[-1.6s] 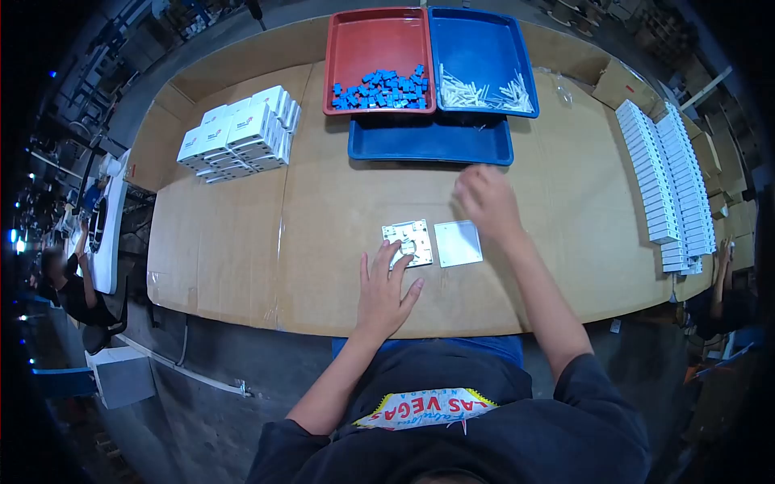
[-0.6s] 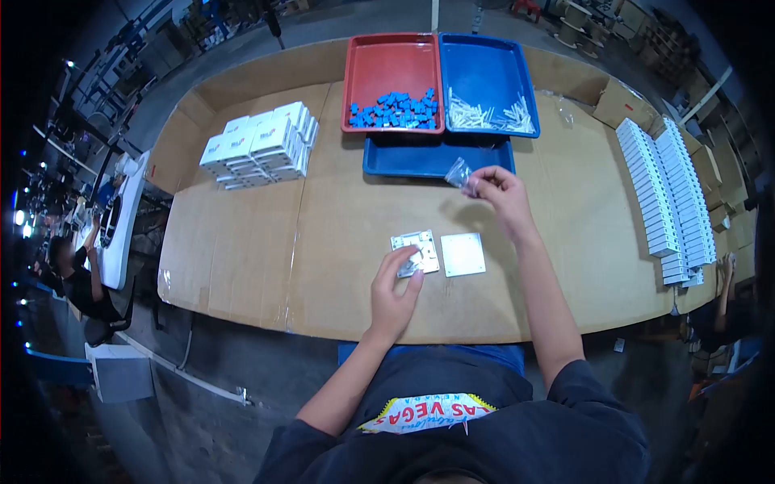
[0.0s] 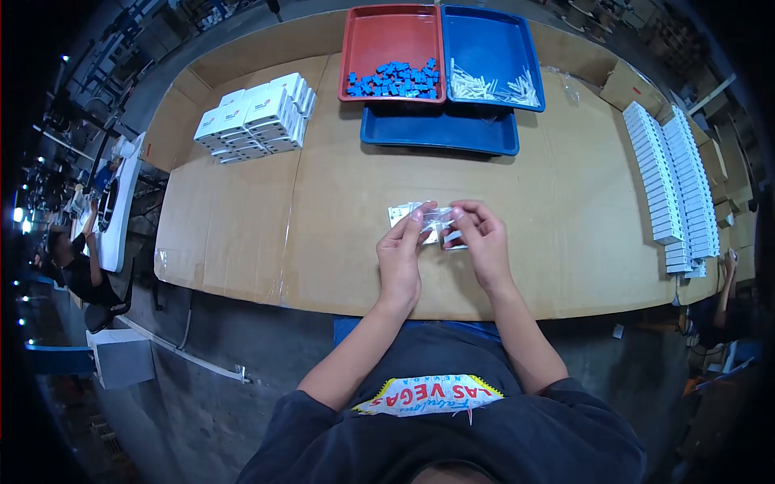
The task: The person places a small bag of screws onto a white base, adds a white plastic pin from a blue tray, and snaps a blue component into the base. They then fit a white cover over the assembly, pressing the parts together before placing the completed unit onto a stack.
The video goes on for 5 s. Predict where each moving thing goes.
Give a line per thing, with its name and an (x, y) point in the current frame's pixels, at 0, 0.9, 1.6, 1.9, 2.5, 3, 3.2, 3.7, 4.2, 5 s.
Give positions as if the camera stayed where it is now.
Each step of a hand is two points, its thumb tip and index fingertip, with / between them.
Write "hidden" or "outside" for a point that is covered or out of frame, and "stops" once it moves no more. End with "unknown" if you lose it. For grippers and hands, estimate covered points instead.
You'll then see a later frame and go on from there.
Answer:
small clear plastic bag: (437, 221) (426, 248) (424, 249) (430, 250) (414, 236) (426, 228) (428, 234) (426, 226) (419, 227) (412, 236)
left hand: (417, 214)/(431, 207) (422, 226)/(426, 226) (408, 225)/(406, 223) (414, 228)/(412, 226) (395, 222)/(390, 220) (424, 242)/(415, 234) (430, 248)/(426, 239) (423, 240)/(418, 239) (421, 239)/(415, 240) (408, 230)/(412, 228)
right hand: (452, 214)/(452, 205) (443, 237)/(439, 216) (455, 213)/(446, 221) (435, 223)/(425, 231) (419, 253)/(418, 251) (439, 235)/(438, 238) (437, 237)/(436, 239) (440, 234)/(447, 233) (433, 238)/(431, 226) (434, 238)/(435, 222)

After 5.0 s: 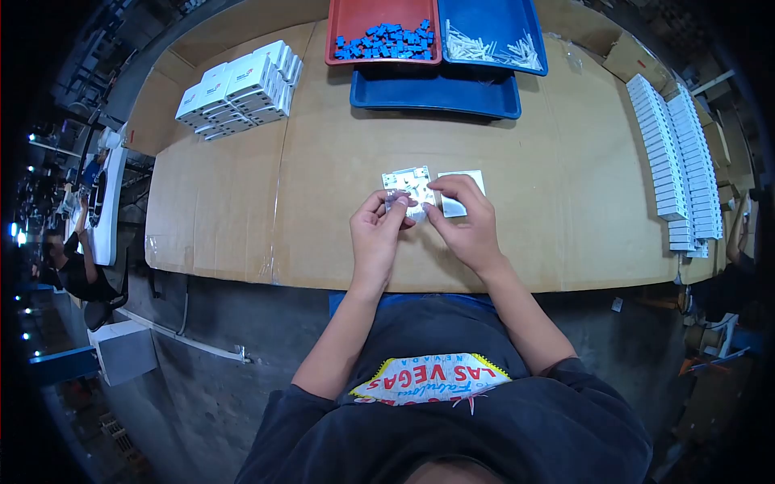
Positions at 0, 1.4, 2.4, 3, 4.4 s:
small clear plastic bag: (408, 203) (414, 214) (423, 228) stops
white plastic pin: hidden hidden hidden (508, 54) (451, 196)
left hand: (403, 197)/(408, 194) (427, 226)/(422, 195) (414, 207)/(443, 222) (406, 209)/(437, 223) (404, 208)/(439, 219)
right hand: (433, 205)/(434, 188) (437, 204)/(427, 196) (495, 125)/(486, 122) (519, 59)/(508, 55) (453, 190)/(451, 181)

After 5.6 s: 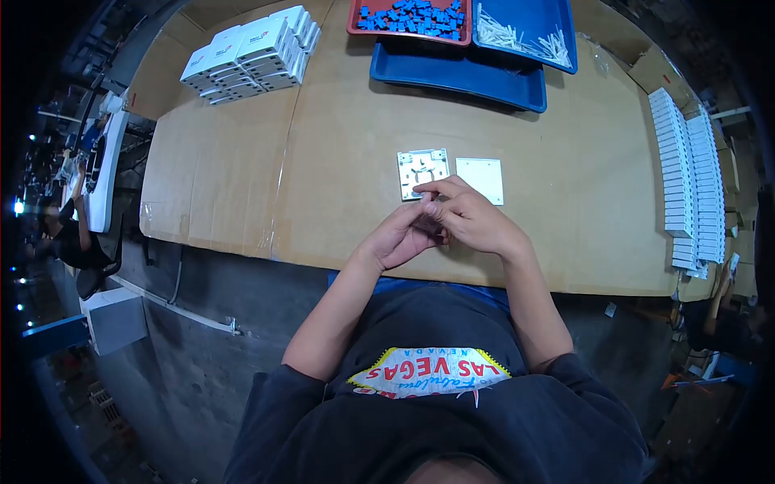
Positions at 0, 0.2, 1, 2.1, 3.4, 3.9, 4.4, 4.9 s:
small clear plastic bag: (429, 219) (429, 218) (433, 215) (428, 190) (435, 208) (436, 207) (425, 211) (429, 209)
white plastic pin: hidden hidden (513, 41) (466, 152) hidden hidden hidden hidden
left hand: (422, 196)/(446, 204) (423, 201)/(446, 208) (422, 192)/(457, 204) (409, 171)/(443, 173) (423, 187)/(448, 191) (424, 189)/(448, 192) (409, 190)/(445, 199) (413, 187)/(450, 197)
right hand: (429, 208)/(429, 216) (429, 209)/(429, 218) (525, 47)/(513, 42) (476, 148)/(473, 141) (441, 188)/(430, 200) (439, 187)/(432, 202) (486, 106)/(477, 105) (539, 45)/(534, 43)

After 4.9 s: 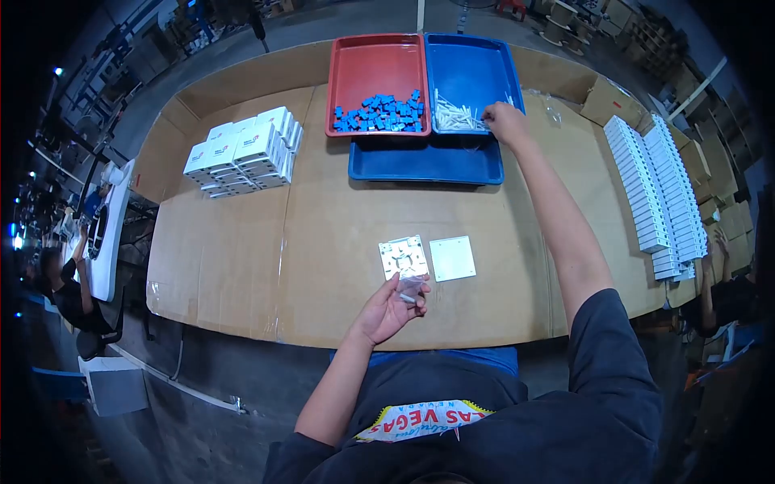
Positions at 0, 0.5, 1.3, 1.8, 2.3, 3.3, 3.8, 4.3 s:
small clear plastic bag: (409, 289) (410, 289) (411, 289) (410, 293) (408, 294) (410, 293) (427, 310) (425, 319)
white plastic pin: (482, 119) (478, 102) (420, 274) (412, 287) hidden hidden hidden hidden
white plastic pin: hidden hidden hidden hidden hidden hidden (466, 116) (472, 98)
left hand: (393, 273)/(426, 276) (393, 274)/(426, 275) (397, 274)/(422, 277) (399, 279)/(421, 281) (399, 281)/(418, 275) (399, 278)/(429, 280) (435, 313)/(443, 296) (421, 312)/(438, 296)
right hand: (491, 118)/(486, 117) (480, 105)/(477, 106) (425, 273)/(421, 267) (422, 288)/(415, 283) (406, 292)/(409, 297) (476, 138)/(472, 133) (470, 120)/(467, 117) (475, 104)/(470, 99)

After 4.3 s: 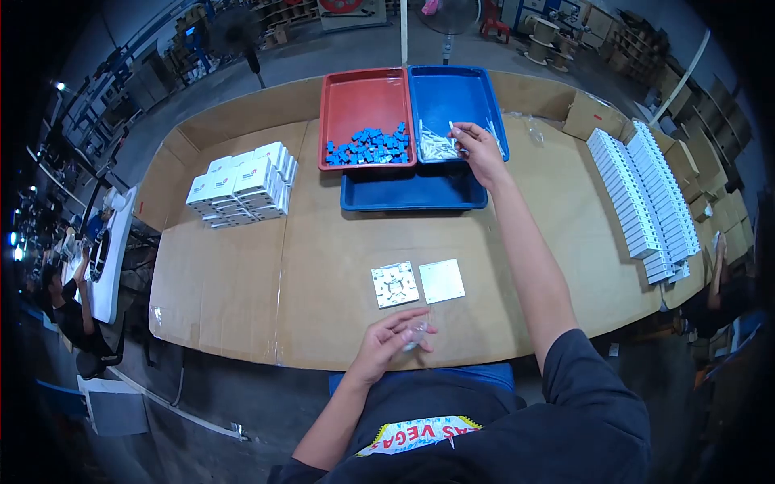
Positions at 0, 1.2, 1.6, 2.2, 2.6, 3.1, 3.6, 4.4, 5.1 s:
small clear plastic bag: (414, 336) (410, 316) (409, 311) (408, 302) (407, 311) (410, 309) (418, 320) (407, 323) (409, 298)
white plastic pin: (452, 127) (412, 306) hidden hidden hidden hidden hidden hidden hidden
white plastic pin: hidden hidden hidden hidden hidden hidden hidden (462, 117) (427, 274)
left hand: (410, 330)/(426, 315) (399, 298)/(422, 300) (396, 295)/(419, 295) (402, 304)/(419, 289) (394, 296)/(419, 296) (399, 301)/(416, 293) (419, 323)/(425, 307) (402, 316)/(418, 307) (391, 287)/(417, 279)
right hand: (454, 132)/(450, 129) (421, 307)/(414, 302) (412, 311)/(405, 312) (413, 298)/(411, 298) (412, 312)/(405, 313) (466, 162)/(463, 155) (467, 154)/(468, 151) (466, 127)/(463, 129) (437, 268)/(435, 263)

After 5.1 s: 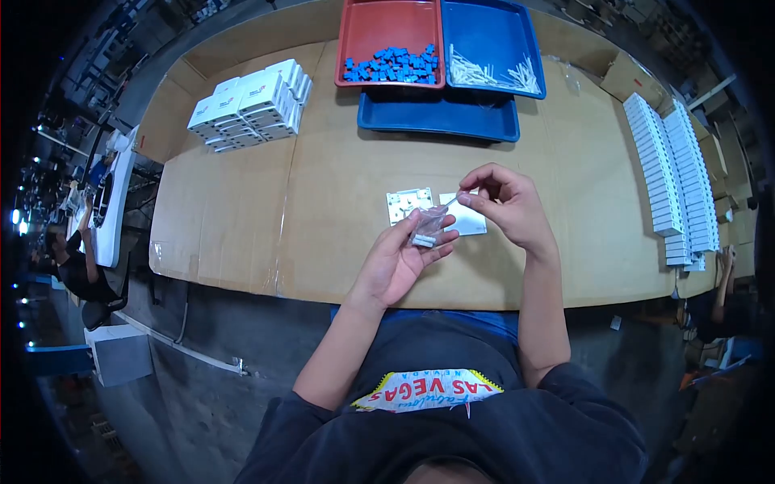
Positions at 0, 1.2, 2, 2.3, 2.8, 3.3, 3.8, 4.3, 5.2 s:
white plastic pin: (453, 201) (439, 226) (422, 220) (417, 231) hidden hidden hidden hidden hidden
left hand: (409, 211)/(439, 207) (432, 231)/(436, 230) (412, 218)/(415, 213) (406, 217)/(407, 213) (410, 221)/(409, 215) (415, 223)/(417, 216) (417, 224)/(418, 221) (405, 219)/(418, 221) (417, 231)/(418, 226)
right hand: (465, 195)/(462, 189) (448, 234)/(450, 226) (432, 220)/(431, 213) (431, 220)/(428, 213) (434, 223)/(431, 221) (431, 222)/(427, 217) (429, 224)/(427, 219) (435, 227)/(434, 224) (430, 240)/(428, 207)

